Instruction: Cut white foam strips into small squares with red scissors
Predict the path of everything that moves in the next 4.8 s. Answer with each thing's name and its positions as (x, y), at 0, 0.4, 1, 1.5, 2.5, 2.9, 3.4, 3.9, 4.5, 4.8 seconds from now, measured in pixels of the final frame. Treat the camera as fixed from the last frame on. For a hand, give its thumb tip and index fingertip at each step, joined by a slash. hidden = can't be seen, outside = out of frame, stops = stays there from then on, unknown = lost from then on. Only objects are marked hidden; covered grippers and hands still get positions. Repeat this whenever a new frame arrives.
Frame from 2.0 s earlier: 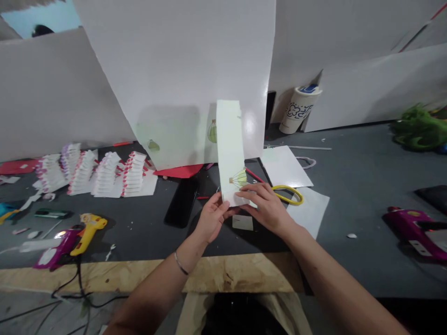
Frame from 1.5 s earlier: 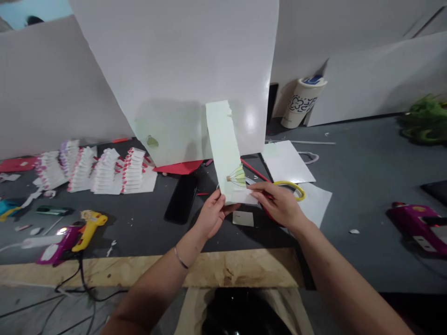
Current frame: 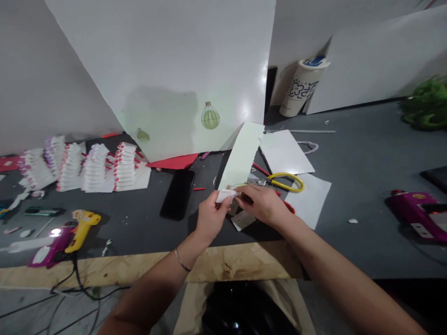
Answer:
small white rectangular foam piece: (226, 196) (226, 197) (223, 194) (225, 195) (228, 196) (227, 195) (229, 197) (234, 201) (237, 204) (240, 183)
left hand: (231, 199)/(230, 200) (233, 200)/(229, 204) (230, 195)/(227, 197) (231, 196)/(228, 198) (235, 201)/(232, 202) (233, 199)/(232, 197) (235, 202)/(233, 206) (237, 200)/(234, 198) (238, 208)/(237, 206) (220, 190)/(221, 188)
right hand: (238, 197)/(235, 196) (237, 197)/(239, 200) (236, 194)/(235, 198) (240, 193)/(239, 196) (239, 192)/(240, 199) (236, 198)/(236, 197) (239, 197)/(240, 202) (259, 174)/(259, 177) (243, 190)/(244, 198) (244, 189)/(247, 194)

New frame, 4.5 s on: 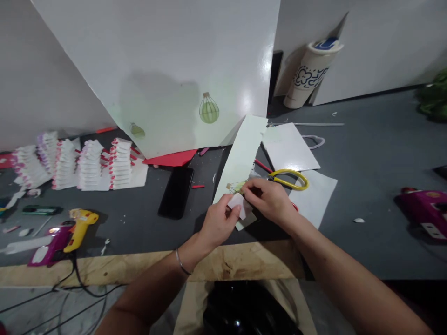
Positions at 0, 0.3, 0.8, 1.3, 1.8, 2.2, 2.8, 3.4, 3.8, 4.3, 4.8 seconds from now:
long pale green and white foam strip with balloon print: (242, 158) (242, 158) (221, 137) (232, 140) (236, 138) (217, 134) (182, 126) (140, 137) (139, 139) (138, 137) (149, 138)
small white rectangular foam piece: (237, 204) (241, 182) (236, 202) (235, 200) (234, 202) (233, 195) (214, 185) (203, 181) (200, 182) (201, 183) (209, 186)
scissors with red and yellow handles: (279, 182) (279, 182) (279, 182) (279, 182) (279, 182) (279, 182) (265, 184) (251, 196) (240, 194) stops
left hand: (239, 207)/(237, 206) (220, 189)/(221, 187) (218, 187)/(215, 182) (224, 192)/(231, 184) (236, 206)/(236, 187) (230, 200)/(230, 184) (209, 188)/(207, 177) (199, 186)/(196, 174) (199, 187)/(196, 182) (198, 187)/(194, 181) (207, 192)/(203, 183)
right hand: (244, 189)/(244, 197) (245, 188)/(248, 193) (245, 202)/(243, 198) (245, 198)/(242, 195) (240, 197)/(236, 194) (260, 176)/(255, 178) (275, 191)/(264, 178) (240, 205)/(240, 186) (232, 203)/(232, 185) stops

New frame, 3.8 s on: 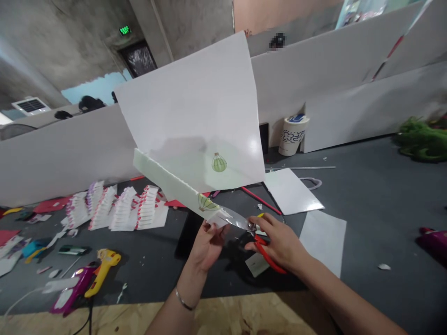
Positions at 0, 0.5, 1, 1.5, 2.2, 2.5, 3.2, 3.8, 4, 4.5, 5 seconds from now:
long pale green and white foam strip with balloon print: (176, 187) (176, 186) (182, 186) (181, 186) (192, 184) (186, 179) (213, 178) (235, 186) (218, 185) (213, 186) (211, 187)
small white rectangular foam piece: (217, 220) (218, 221) (225, 224) (225, 224) (231, 225) (228, 223) (235, 226) (245, 234) (238, 231) (239, 229) (231, 227)
scissors with red and yellow handles: (254, 233) (255, 235) (255, 234) (253, 233) (255, 234) (251, 228) (266, 218) (285, 214) (273, 216) (258, 233) (258, 231)
left hand: (217, 224)/(214, 220) (216, 225)/(212, 219) (223, 229)/(220, 222) (224, 230)/(222, 223) (227, 232)/(224, 226) (227, 227)/(223, 219) (232, 226)/(229, 212) (241, 236)/(239, 221) (235, 233)/(231, 217) (236, 233)/(228, 216) (229, 229)/(225, 217)
right hand: (247, 242)/(246, 224) (246, 245)/(245, 226) (245, 243)/(246, 224) (245, 242)/(246, 224) (241, 243)/(245, 224) (237, 241)/(243, 219) (248, 230)/(255, 211) (270, 213)/(269, 206) (257, 226)/(265, 205) (244, 236)/(249, 218) (245, 239)/(250, 220)

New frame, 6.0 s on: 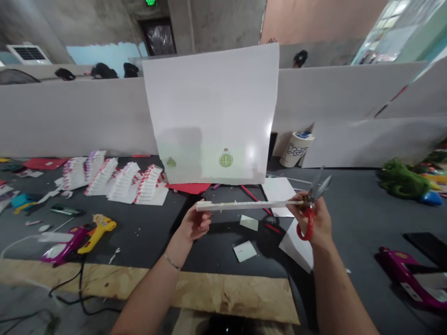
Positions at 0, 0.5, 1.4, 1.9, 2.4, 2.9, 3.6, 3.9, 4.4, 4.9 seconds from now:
long pale green and white foam strip with balloon print: (251, 205) (255, 186) (211, 193) (197, 183) (192, 182) (195, 182) (209, 190) (208, 189) (212, 193) (213, 196)
scissors with red and yellow handles: (309, 204) (309, 204) (264, 218) (251, 230) (251, 230) (248, 230) stops
left hand: (204, 205)/(207, 209) (209, 202)/(207, 200) (233, 221)/(230, 218) (209, 204)/(209, 202) (207, 203)/(207, 201) (210, 202)/(209, 201) (220, 210)/(219, 209) (221, 211)/(221, 209) (224, 214)/(222, 213) (224, 216)/(224, 214)
right hand: (288, 207)/(301, 197) (290, 203)/(299, 196) (249, 219)/(254, 211) (246, 243)/(242, 232) (242, 241)/(241, 231) (240, 240)/(242, 235) (236, 239)/(240, 230) (236, 236)/(240, 232) (236, 236)/(239, 231) (244, 236)/(238, 237)

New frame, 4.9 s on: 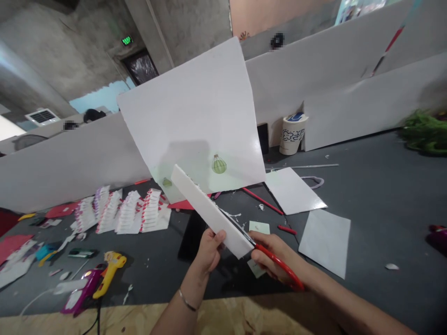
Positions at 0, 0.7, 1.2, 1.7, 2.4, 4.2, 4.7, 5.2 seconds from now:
long pale green and white foam strip with balloon print: (211, 212) (218, 213) (220, 225) (225, 229) (227, 231) (218, 230) (248, 276) (257, 219)
small white rectangular foam piece: hidden hidden hidden hidden hidden hidden (219, 225) (215, 216)
scissors with red and yellow handles: (254, 246) (255, 241) (254, 243) (253, 243) (260, 243) (261, 241) (273, 223) (281, 211)
left hand: (226, 232)/(228, 228) (237, 241)/(240, 237) (220, 227)/(223, 224) (225, 230)/(225, 228) (223, 226)/(226, 225) (214, 234)/(213, 232) (222, 236)/(225, 234) (225, 229)/(223, 218)
right hand: (249, 255)/(247, 253) (243, 250)/(246, 240) (242, 259)/(245, 240) (241, 256)/(245, 245) (254, 254)/(243, 234) (264, 245)/(251, 237) (266, 224)/(255, 219) (264, 220)/(267, 209)

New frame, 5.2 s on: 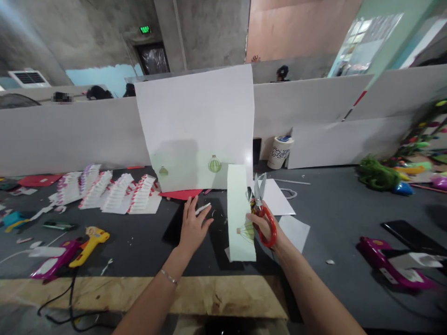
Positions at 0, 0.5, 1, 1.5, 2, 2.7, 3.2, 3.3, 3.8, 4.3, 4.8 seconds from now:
long pale green and white foam strip with balloon print: (240, 213) (191, 195) (180, 195) (178, 196) (180, 196) (184, 197) (192, 199) (192, 200) (194, 201) (200, 203) (198, 200)
small white rectangular foam piece: (203, 208) (208, 207) (213, 206) (213, 206) (213, 206) (213, 206) (213, 206) (213, 206) (213, 206) (213, 206) hidden
scissors with red and yellow handles: (260, 208) (242, 225) (238, 229) stops
left hand: (211, 218)/(211, 208) (208, 214)/(208, 209) (197, 209)/(196, 206) (195, 208)/(195, 204) (196, 207)/(194, 202) (200, 209)/(200, 205) (207, 213)/(207, 208) (207, 213)/(207, 208) (209, 214)/(209, 209) (213, 217)/(213, 212) (213, 217)/(211, 213)
right hand: (245, 214)/(249, 207) (232, 236)/(234, 217) (231, 238)/(233, 222) (230, 240)/(232, 221) stops

